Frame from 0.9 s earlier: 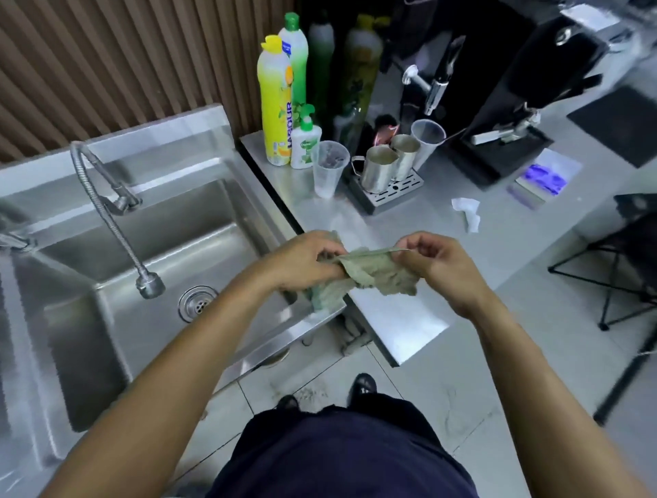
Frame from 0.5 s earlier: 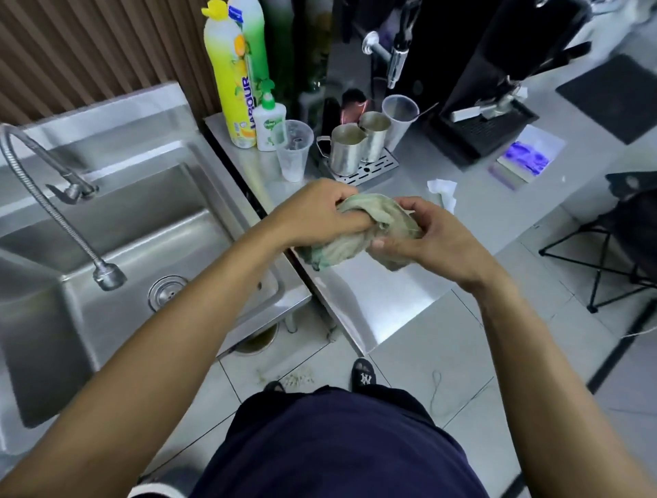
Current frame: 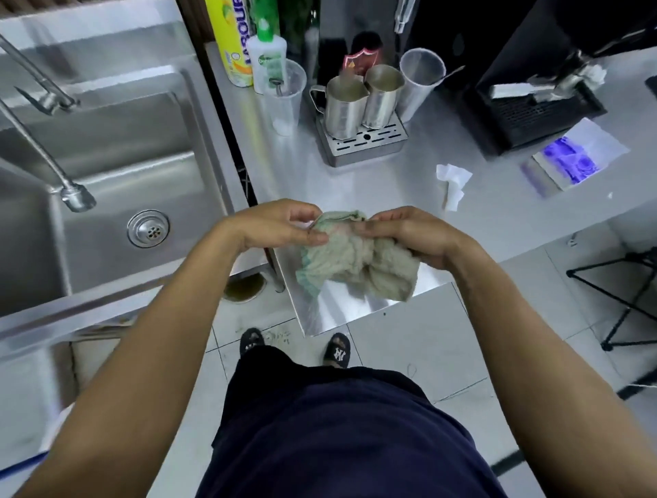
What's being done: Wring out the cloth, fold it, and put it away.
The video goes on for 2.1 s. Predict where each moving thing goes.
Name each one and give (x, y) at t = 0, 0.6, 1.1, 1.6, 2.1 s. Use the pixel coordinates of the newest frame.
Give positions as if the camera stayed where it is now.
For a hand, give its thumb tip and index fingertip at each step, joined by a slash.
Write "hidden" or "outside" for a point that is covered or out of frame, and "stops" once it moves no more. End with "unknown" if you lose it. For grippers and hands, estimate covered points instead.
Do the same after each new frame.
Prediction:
pale green cloth: (356, 257) (350, 259) (331, 258) (321, 255) (318, 254)
left hand: (329, 243)/(330, 234) (341, 270)/(344, 244) (297, 248)/(307, 235) (319, 272)/(319, 244) (317, 274)/(312, 256)
right hand: (353, 232)/(362, 239) (372, 261)/(380, 253) (369, 261)/(350, 248) (345, 290)/(333, 257) (340, 282)/(331, 256)

